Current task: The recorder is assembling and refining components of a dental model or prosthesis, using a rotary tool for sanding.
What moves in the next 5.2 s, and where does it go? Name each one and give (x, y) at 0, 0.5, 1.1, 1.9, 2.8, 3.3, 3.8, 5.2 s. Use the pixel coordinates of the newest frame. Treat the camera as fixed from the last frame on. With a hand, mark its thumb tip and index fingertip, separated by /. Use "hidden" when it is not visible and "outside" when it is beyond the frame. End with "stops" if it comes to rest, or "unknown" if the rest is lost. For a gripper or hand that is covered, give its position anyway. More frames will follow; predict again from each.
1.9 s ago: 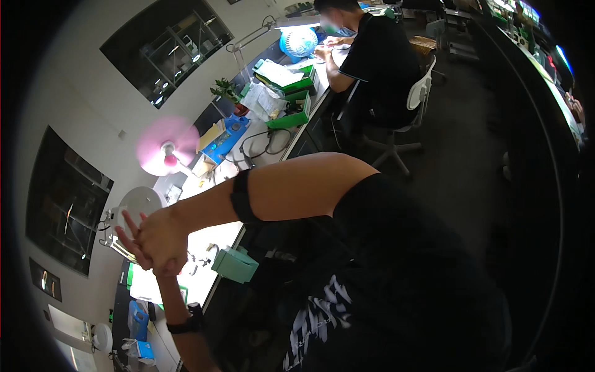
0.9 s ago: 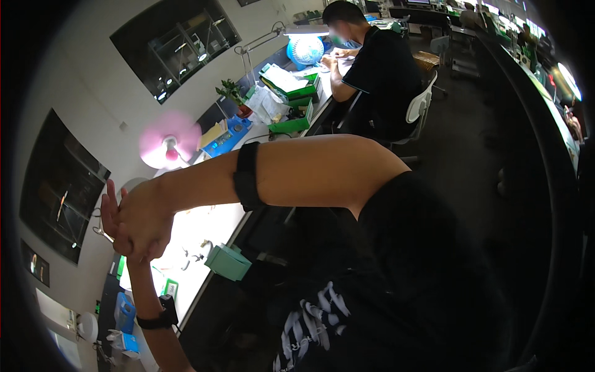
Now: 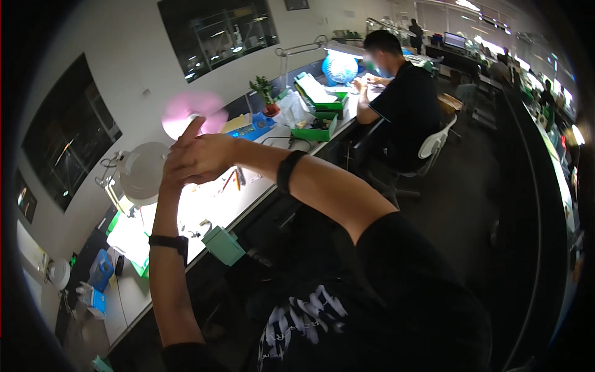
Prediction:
left hand: (188, 146)/(196, 121) (253, 141)/(253, 101) (226, 151)/(235, 121) (261, 184)/(257, 143) (296, 219)/(295, 171) (244, 288)/(218, 327) (324, 304)/(353, 289) (279, 280)/(281, 261)
right hand: (189, 182)/(174, 180) (225, 146)/(201, 146) (211, 173)/(190, 171) (234, 194)/(226, 183) (270, 232)/(260, 223) (297, 343)/(265, 335) (282, 310)/(255, 320) (263, 284)/(246, 285)

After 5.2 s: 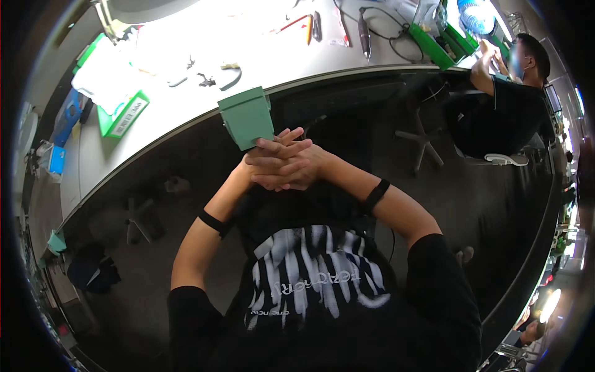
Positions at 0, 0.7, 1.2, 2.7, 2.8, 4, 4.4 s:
left hand: (294, 184)/(310, 164) (297, 182)/(311, 158) (199, 169)/(202, 160) (283, 231)/(286, 228) (284, 231)/(286, 228) (286, 228)/(287, 228) (235, 203)/(238, 202)
right hand: (274, 185)/(254, 183) (282, 193)/(268, 178) (366, 154)/(364, 147) (333, 138)/(330, 135) (335, 140)/(332, 137) (350, 148)/(349, 146) (368, 174)/(368, 168)

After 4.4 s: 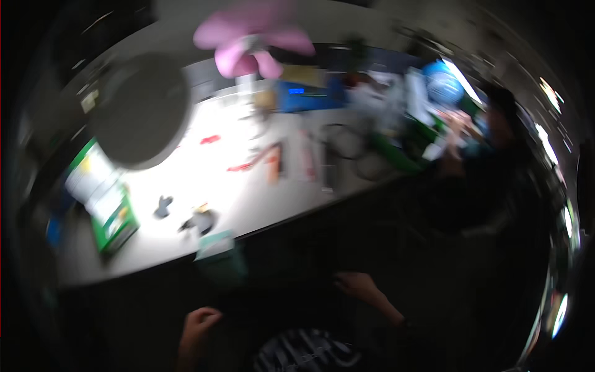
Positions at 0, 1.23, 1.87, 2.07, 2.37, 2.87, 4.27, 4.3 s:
left hand: (221, 318)/(224, 316) (154, 226)/(149, 211) (179, 223)/(153, 198) (188, 231)/(153, 200) (190, 226)/(154, 194) (197, 231)/(164, 195) (202, 225)/(196, 203) (203, 225)/(197, 203)
right hand: (342, 284)/(343, 277) (327, 200)/(337, 204) (338, 181)/(346, 188) (336, 183)/(344, 189) (339, 182)/(345, 185) (338, 177)/(344, 181) (312, 177)/(318, 186) (306, 178)/(311, 184)

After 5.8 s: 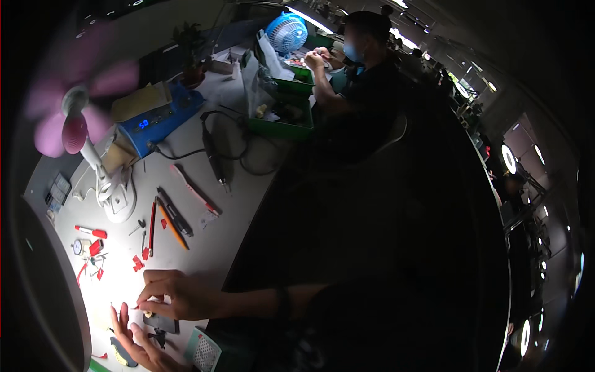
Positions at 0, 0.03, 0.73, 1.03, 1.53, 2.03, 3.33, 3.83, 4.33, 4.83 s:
red articulating paper strip: (136, 308) (136, 312) (142, 324) (143, 326) (146, 318) (140, 299) hidden hidden hidden (134, 329)
left hand: (153, 329)/(136, 316) (156, 332)/(140, 320) (136, 332)/(123, 324) (139, 332)/(122, 323) (142, 327)/(119, 318) (154, 320)/(146, 316) (164, 323)/(140, 318) (166, 329)/(140, 323) (166, 333)/(139, 327) (162, 327)/(132, 316)
right hand: (146, 307)/(147, 304) (147, 312)/(149, 309) (151, 324)/(151, 316) (154, 325)/(152, 316) (157, 314)/(159, 309) (153, 299)/(156, 294) (153, 325)/(159, 314) (156, 338)/(161, 323) stops

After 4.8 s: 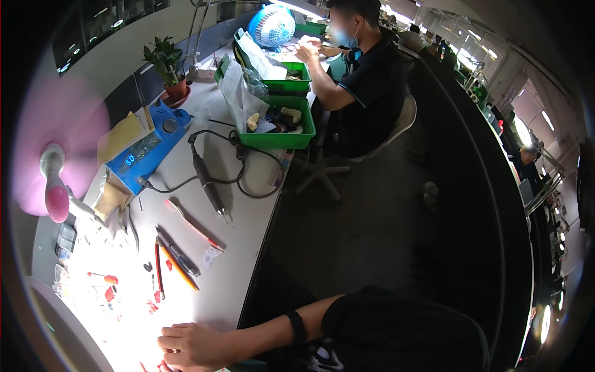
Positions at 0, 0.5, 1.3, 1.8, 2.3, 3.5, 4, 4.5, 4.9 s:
red articulating paper strip: (160, 366) (164, 367) (166, 369) (175, 361) (171, 347) (172, 359) (166, 352) (160, 345) (164, 343)
left hand: (186, 360)/(157, 354) (161, 342)/(140, 336) (160, 348)/(136, 343) (171, 365)/(142, 363) (161, 369)/(142, 367) (164, 365)/(139, 357) (173, 362)/(149, 357) (179, 356)/(172, 354) (175, 358)/(171, 353)
right hand: (184, 370)/(182, 361) (176, 365)/(175, 356) (179, 365)/(176, 357) (183, 358)/(180, 355) (180, 344)/(180, 342) (179, 360)/(178, 352) (179, 363)/(177, 354) (174, 345)/(175, 339) (177, 352)/(182, 347)

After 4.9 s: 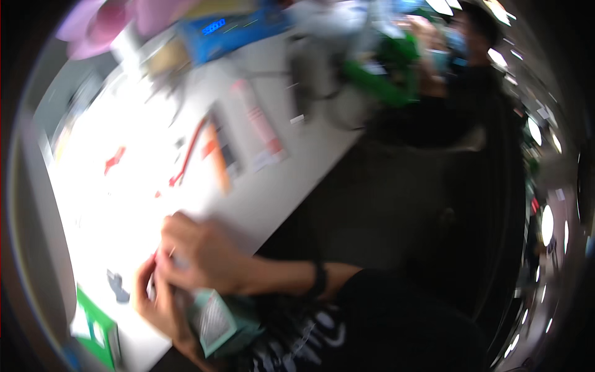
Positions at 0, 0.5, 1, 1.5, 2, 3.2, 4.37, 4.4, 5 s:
red articulating paper strip: (155, 239) (165, 237) (164, 242) (167, 247) (163, 243) (164, 242) (208, 193) stops
left hand: (157, 262)/(154, 252) (169, 254)/(163, 247) (166, 256)/(160, 249) (165, 254)/(162, 254) (164, 254)/(161, 254) (168, 254)/(164, 253) (159, 258)/(152, 253) (161, 258)/(154, 252) (162, 260)/(143, 244)
right hand: (166, 256)/(176, 252) (177, 243)/(180, 242) (177, 247)/(179, 246) (177, 249)/(179, 247) (175, 249)/(177, 248) (177, 249)/(179, 246) (217, 192)/(220, 191) (217, 192)/(220, 192) (318, 87)/(334, 84)

